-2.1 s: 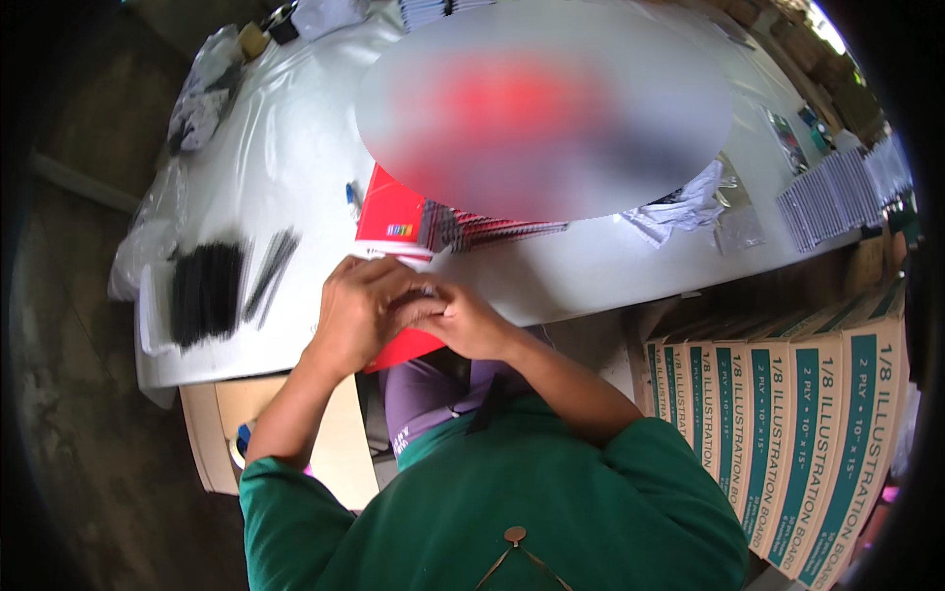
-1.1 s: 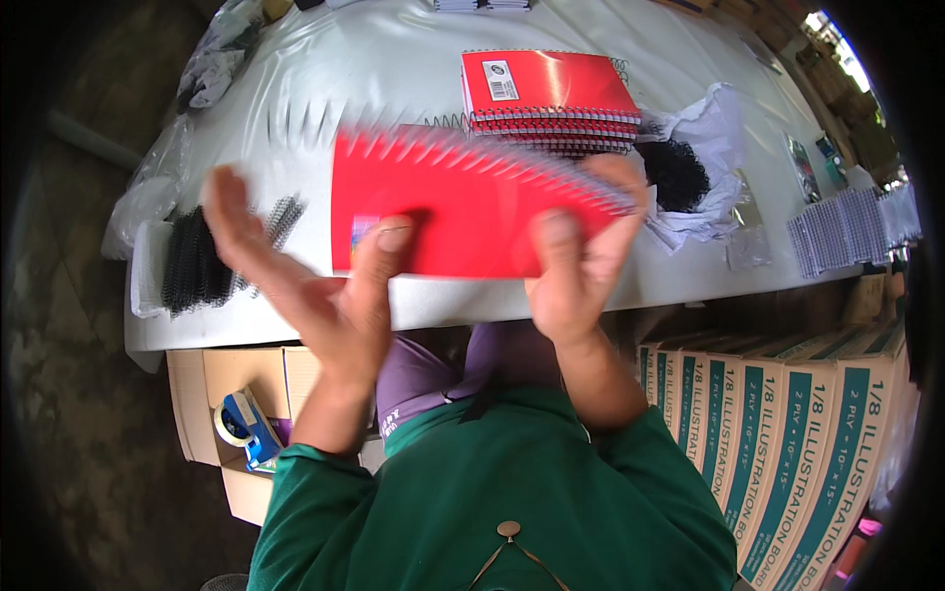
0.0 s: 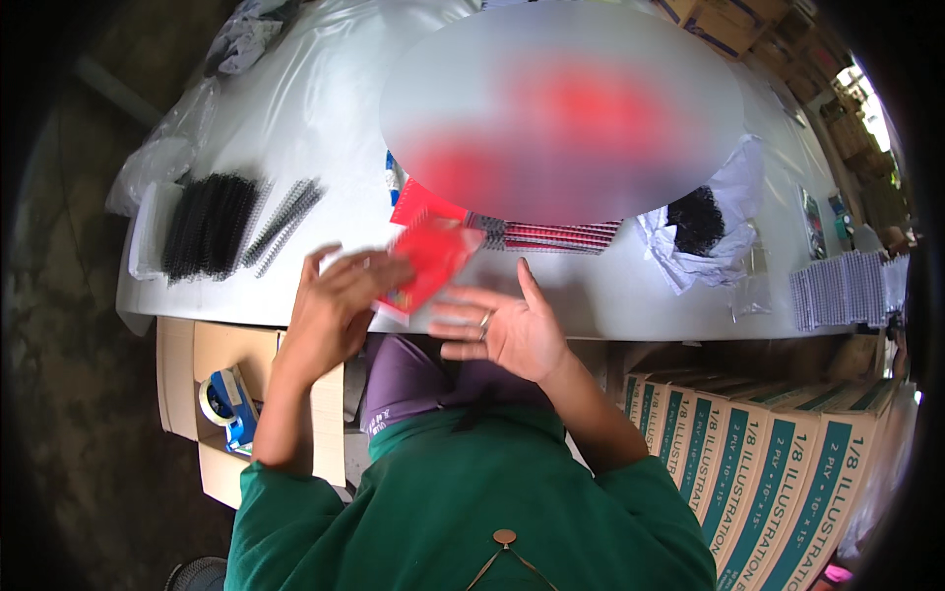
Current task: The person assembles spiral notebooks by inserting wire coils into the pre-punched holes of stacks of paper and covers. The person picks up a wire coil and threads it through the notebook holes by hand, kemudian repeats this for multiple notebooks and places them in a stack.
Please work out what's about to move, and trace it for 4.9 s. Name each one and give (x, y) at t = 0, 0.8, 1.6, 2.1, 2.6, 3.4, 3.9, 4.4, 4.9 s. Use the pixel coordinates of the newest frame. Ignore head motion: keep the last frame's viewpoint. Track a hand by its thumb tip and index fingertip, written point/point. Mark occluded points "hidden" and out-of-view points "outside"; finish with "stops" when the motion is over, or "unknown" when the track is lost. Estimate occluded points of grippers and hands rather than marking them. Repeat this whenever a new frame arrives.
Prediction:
red notebook: (428, 263) (431, 263) (430, 270) (415, 287) (405, 308) (396, 287) (406, 296) (618, 98) (601, 102)
red notebook: (425, 204) (425, 204) (425, 204) (425, 204) (425, 204) (425, 204) (425, 204) (438, 194) (451, 184)
black wire coil: hidden (344, 252) (350, 254) (340, 258) (345, 285) (383, 276) (379, 284) (613, 128) (580, 132)
left hand: (374, 298)/(410, 265) (338, 244)/(337, 246) (364, 270)/(371, 238) (396, 293)/(353, 227) (408, 344)/(352, 271) (443, 358)/(433, 306) (431, 300)/(443, 283) (568, 140)/(565, 99) (436, 205)/(446, 157)
right hand: (519, 266)/(457, 283) (447, 274)/(436, 249) (444, 279)/(431, 258) (440, 294)/(422, 267) (431, 317)/(402, 296) (416, 307)/(403, 275) (416, 304)/(411, 285) (691, 151)/(674, 111) (677, 242)/(721, 202)

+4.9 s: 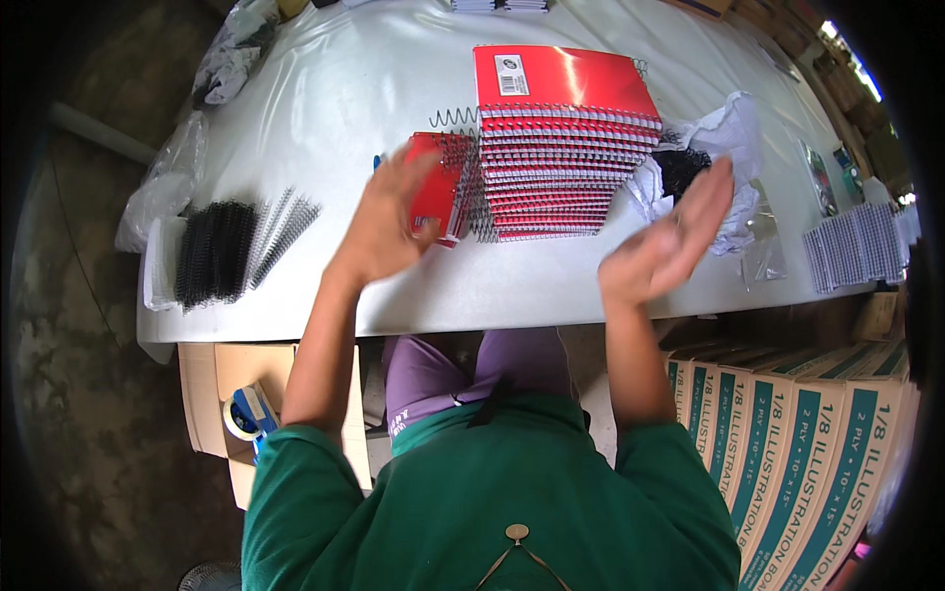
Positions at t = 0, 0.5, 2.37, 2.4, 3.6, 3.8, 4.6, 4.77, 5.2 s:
red notebook: (437, 183) (430, 300) (430, 311) (432, 314) (400, 291) (403, 297) (486, 263) (564, 52) (562, 66)
red notebook: hidden (426, 187) (426, 187) (426, 187) (426, 187) (426, 187) (426, 187) (426, 187) (421, 254)
black wire coil: hidden hidden (350, 278) (360, 284) (373, 282) (374, 289) (470, 262) (717, 49) (575, 40)
left hand: (427, 206)/(431, 157) (322, 267)/(309, 229) (434, 377)/(390, 307) (434, 378)/(390, 308) (429, 318)/(433, 293) (435, 315)/(434, 291) (415, 271)/(393, 198) (545, 113)/(485, 16) (569, 72)/(518, 27)
right hand: (667, 215)/(712, 167) (455, 293)/(440, 258) (441, 323)/(410, 299) (442, 322)/(410, 300) (427, 310)/(422, 248) (423, 310)/(420, 246) (537, 277)/(565, 216) (731, 129)/(717, 76) (682, 92)/(660, 70)

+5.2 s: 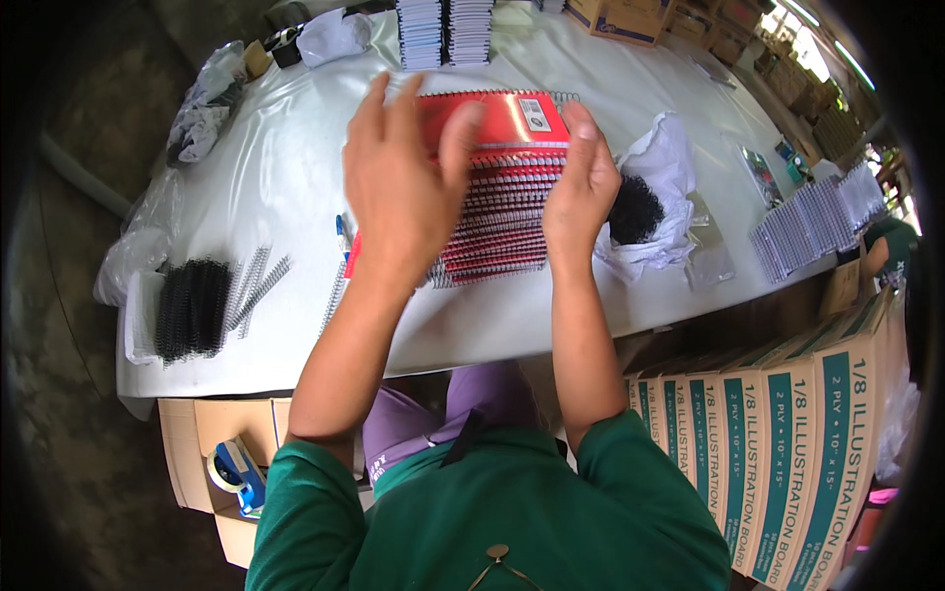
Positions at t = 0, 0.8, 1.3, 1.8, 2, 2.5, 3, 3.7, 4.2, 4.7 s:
red notebook: (387, 293) (396, 396) (419, 323) (418, 321) (419, 323) (415, 339) (400, 365) (386, 357) (373, 341) (490, 142)
black wire coil: (334, 295) (334, 295) (317, 320) (338, 321) (335, 317) (331, 316) (333, 350) (336, 336) (351, 335) (485, 143)
left hand: (485, 128)/(442, 94) (332, 391)/(358, 363) (325, 306)/(337, 306) (345, 311)/(349, 322) (350, 315)/(348, 317) (393, 353)/(352, 287) (372, 378)/(332, 334) (422, 395)/(381, 329) (407, 351)/(411, 333) (422, 187)/(405, 143)
right hand: (588, 126)/(572, 109) (419, 339)/(394, 350) (430, 332)/(422, 307) (430, 330)/(414, 310) (430, 331)/(413, 312) (428, 343)/(405, 319) (413, 365)/(385, 349) (393, 367)/(372, 338) (399, 355)/(387, 344) (570, 175)/(579, 150)

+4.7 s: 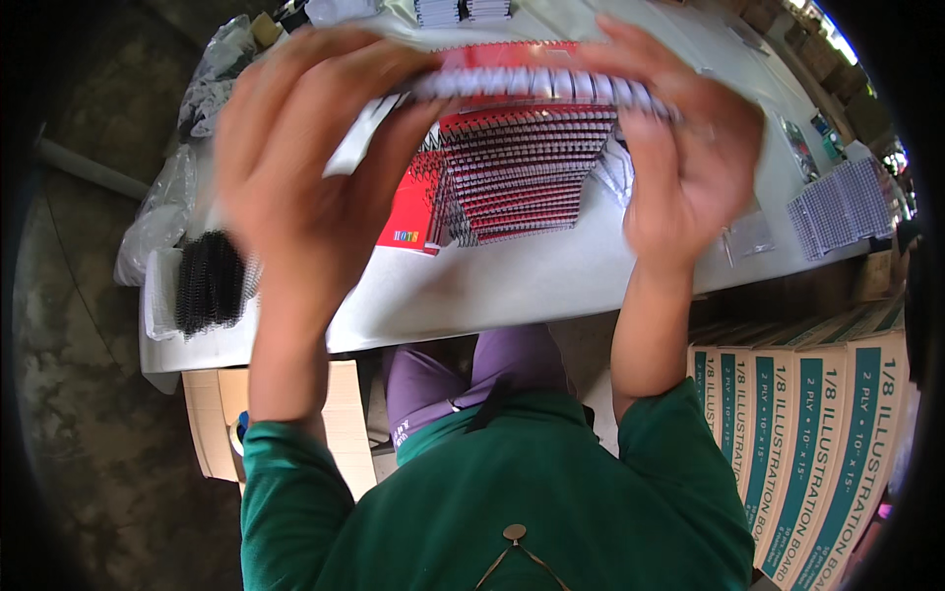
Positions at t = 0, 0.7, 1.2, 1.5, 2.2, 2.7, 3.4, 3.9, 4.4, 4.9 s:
red notebook: (517, 86) (534, 77) stops
red notebook: (413, 204) (413, 204) (404, 338) (425, 280) (423, 268) (428, 281) (421, 321) (406, 331) (390, 299) (389, 294)
black wire coil: (509, 84) (512, 114) (512, 114) (512, 114) (512, 114) (512, 114) hidden hidden hidden hidden
black wire coil: hidden (280, 254) (280, 254) (283, 244) (343, 265) (343, 261) (340, 292) (361, 313) (373, 288) (369, 289)
left hand: (440, 135)/(417, 86) (388, 144)/(381, 118) (337, 341)/(356, 303) (291, 242)/(278, 232) (355, 265)/(348, 268) (381, 285)/(358, 244) (427, 361)/(369, 296) (438, 359)/(385, 295) (442, 324)/(441, 288) (423, 311)/(432, 291)
right hand: (610, 122)/(619, 93) (649, 151)/(660, 106) (436, 303)/(415, 296) (440, 276)/(427, 250) (439, 277)/(420, 258) (438, 288)/(417, 265) (432, 329)/(402, 309) (414, 329)/(391, 300) (417, 313)/(420, 269) (413, 306)/(418, 266)

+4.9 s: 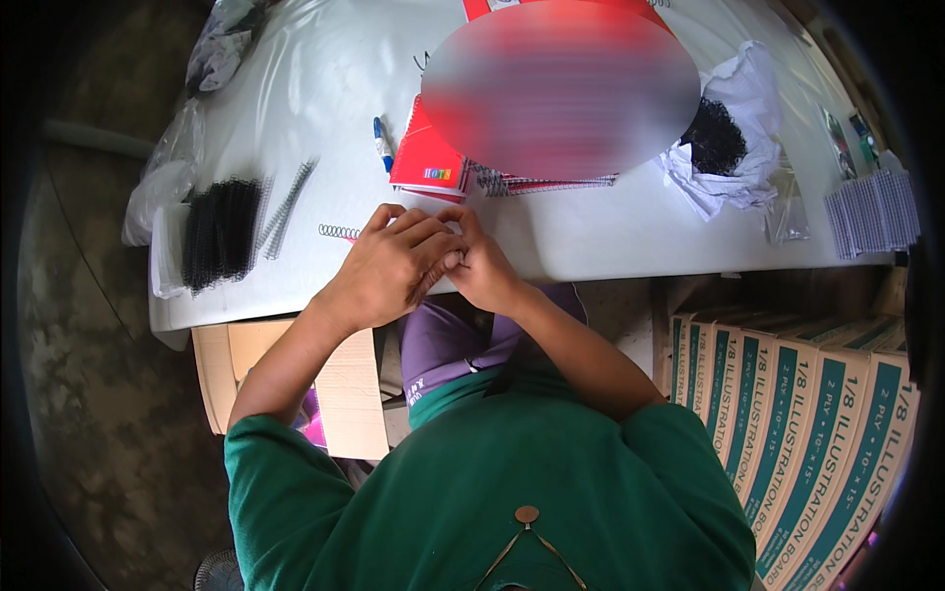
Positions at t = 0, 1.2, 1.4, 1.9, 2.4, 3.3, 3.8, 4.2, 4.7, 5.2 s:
red notebook: (406, 245) outside (572, 1) (565, 5) stops
red notebook: (433, 152) (433, 152) (433, 152) (437, 140) (436, 257) (451, 218) (450, 220) (447, 224) (448, 228) (445, 245)
black wire coil: (384, 239) hidden outside outside hidden hidden hidden hidden hidden hidden
black wire coil: hidden hidden hidden (274, 202) (274, 202) (345, 236) (345, 222) (342, 226) (339, 237) (337, 237)
right hand: (433, 259)/(440, 216) outside (728, 23)/outside (716, 118)/(711, 78) (467, 239)/(449, 232) (458, 228)/(444, 208) (459, 227)/(442, 206) (458, 231)/(441, 213) (462, 233)/(442, 213) (454, 258)/(433, 231)

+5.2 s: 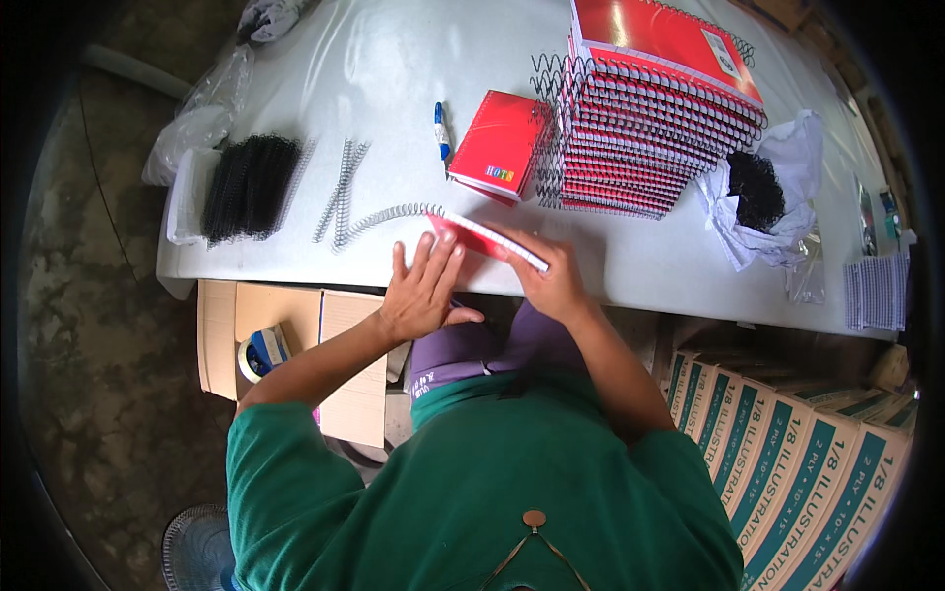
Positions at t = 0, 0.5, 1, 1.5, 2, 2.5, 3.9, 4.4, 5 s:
red notebook: (487, 242) (466, 277) (462, 280) (446, 238) (457, 252) (489, 271) hidden (679, 36) (679, 36)
red notebook: (501, 142) (501, 142) (501, 142) (501, 142) (501, 142) (501, 142) (490, 319) (515, 235) (512, 231)
black wire coil: (390, 214) (403, 249) (410, 258) (430, 222) (430, 242) (486, 241) hidden (661, 60) (661, 60)
black wire coil: hidden hidden hidden (342, 192) (342, 192) (342, 192) (342, 192) (331, 170) (413, 221)
left hand: (473, 302)/(437, 225) (471, 315)/(413, 235) (491, 323)/(454, 232) (500, 280)/(505, 240) (484, 270)/(494, 248) (512, 259)/(497, 205) (406, 301)/(439, 271) (338, 170)/(325, 172) (424, 208)/(420, 235)
right hand: (498, 258)/(484, 227) (483, 282)/(457, 257) (474, 289)/(453, 255) (475, 264)/(473, 249) (467, 265)/(456, 248) (517, 264)/(525, 221) (526, 262)/(495, 253) (529, 249)/(544, 212) (523, 246)/(509, 219)

